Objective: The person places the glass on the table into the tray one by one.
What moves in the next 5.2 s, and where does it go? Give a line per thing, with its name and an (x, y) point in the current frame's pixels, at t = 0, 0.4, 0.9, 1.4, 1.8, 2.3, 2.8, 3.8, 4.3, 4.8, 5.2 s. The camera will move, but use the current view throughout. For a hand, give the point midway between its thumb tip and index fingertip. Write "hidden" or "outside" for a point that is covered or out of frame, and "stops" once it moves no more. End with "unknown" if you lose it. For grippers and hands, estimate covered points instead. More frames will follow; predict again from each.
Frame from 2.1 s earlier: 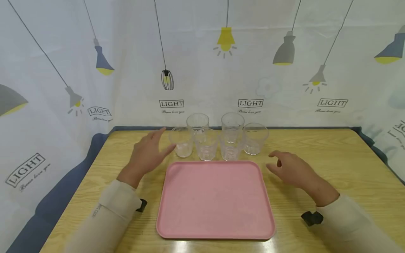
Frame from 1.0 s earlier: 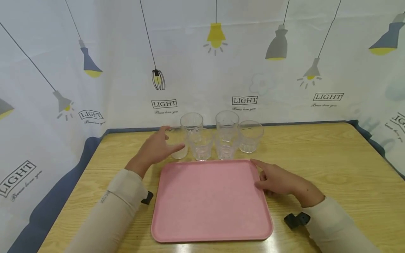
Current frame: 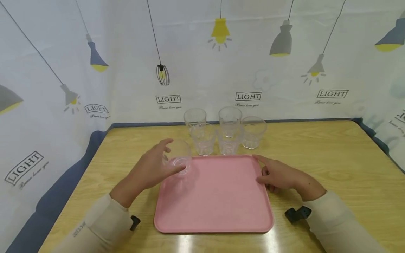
clear glass tumbler: (204, 140) (204, 140) (204, 140) (204, 140) (204, 140) (205, 140) (204, 140) (202, 132) (204, 142) (198, 169) (187, 186)
left hand: (181, 152) (183, 153) (182, 153) (188, 144) (201, 132) (212, 130) (214, 133) (210, 125) (212, 136) (208, 163) (198, 181)

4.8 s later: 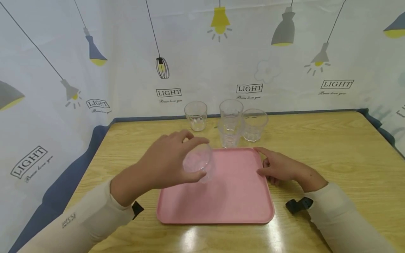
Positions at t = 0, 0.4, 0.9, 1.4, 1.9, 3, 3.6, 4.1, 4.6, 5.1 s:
clear glass tumbler: (199, 163) (187, 180) (180, 185) (177, 186) stops
left hand: (207, 157) (198, 175) (190, 180) (187, 180) (189, 179) (204, 124) (207, 111) (209, 113) (206, 113) (205, 112)

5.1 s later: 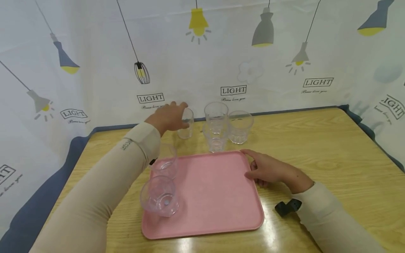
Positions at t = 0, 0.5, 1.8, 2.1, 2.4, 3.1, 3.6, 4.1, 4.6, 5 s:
clear glass tumbler: (184, 123) (184, 128) (188, 149) (191, 154) (192, 158) (193, 161) stops
left hand: (190, 116) (191, 122) (197, 141) (199, 146) (201, 150) (202, 152) (212, 138) (221, 132) stops

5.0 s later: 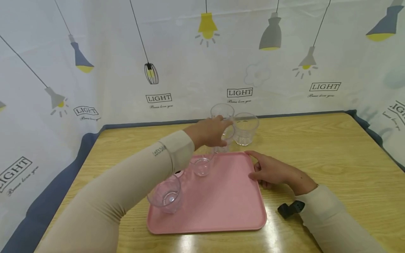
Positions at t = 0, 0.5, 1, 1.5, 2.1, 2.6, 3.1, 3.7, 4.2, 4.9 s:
clear glass tumbler: (221, 137) (222, 137) (224, 136) (226, 135) (230, 145) (222, 167) (211, 184) (204, 189) stops
left hand: (230, 133) (230, 134) (229, 137) (233, 135) (235, 144) (226, 165) (216, 180) (210, 184) (209, 185) (182, 157)

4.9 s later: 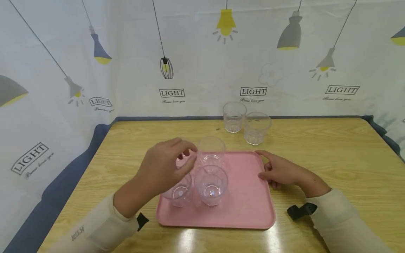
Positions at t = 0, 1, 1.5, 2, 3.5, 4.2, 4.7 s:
clear glass tumbler: (257, 129) (257, 129) (257, 129) (257, 129) (257, 129) (257, 130) (253, 144)
left hand: (196, 153) (163, 135) (175, 150) (178, 154) (180, 150) stops
right hand: (253, 160) (253, 161) (254, 160) (253, 161) (253, 120) (252, 121) (249, 135)

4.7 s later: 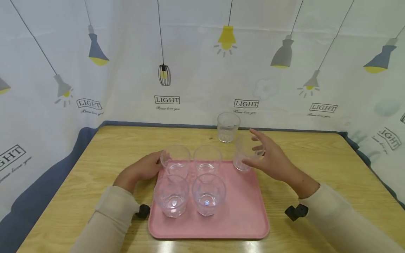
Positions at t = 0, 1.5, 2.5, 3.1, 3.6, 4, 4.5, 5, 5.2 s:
clear glass tumbler: (246, 153) (240, 164) stops
clear glass tumbler: (228, 127) (228, 127) (228, 127) (227, 127) (228, 127) (229, 128) (235, 128) (242, 123) (245, 127)
right hand: (244, 144) (238, 149) (234, 121) (229, 121) (229, 122) (230, 125) (236, 125) (244, 119) (248, 122)

